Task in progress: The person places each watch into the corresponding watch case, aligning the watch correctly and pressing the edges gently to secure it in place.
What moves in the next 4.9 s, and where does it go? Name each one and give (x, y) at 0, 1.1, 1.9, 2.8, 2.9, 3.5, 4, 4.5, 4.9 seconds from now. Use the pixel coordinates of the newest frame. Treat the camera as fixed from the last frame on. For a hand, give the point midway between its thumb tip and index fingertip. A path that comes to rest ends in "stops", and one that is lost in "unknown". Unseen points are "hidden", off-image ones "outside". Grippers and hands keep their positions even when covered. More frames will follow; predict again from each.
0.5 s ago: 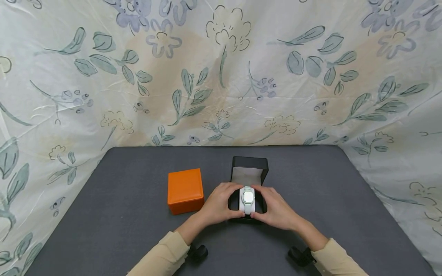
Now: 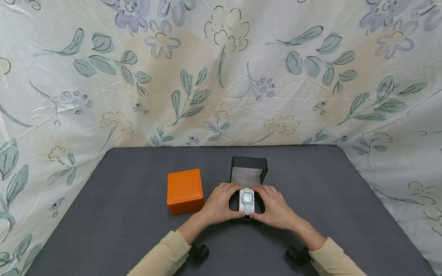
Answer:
left hand: (246, 202) (244, 200) (244, 199) (231, 171) (231, 168) (237, 159) (237, 162) (238, 167) (239, 173)
right hand: (252, 202) (251, 203) (252, 202) (272, 176) (272, 173) (266, 162) (266, 165) (265, 170) (264, 177)

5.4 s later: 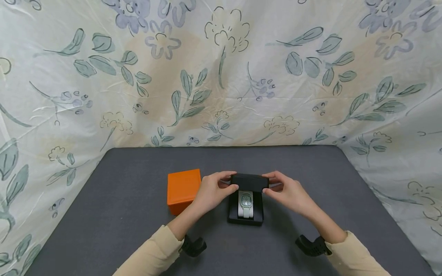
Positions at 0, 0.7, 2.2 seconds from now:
black watch case: (247, 194) (247, 198) (246, 204)
left hand: (239, 180) (239, 194) (236, 214)
right hand: (264, 185) (264, 198) (262, 218)

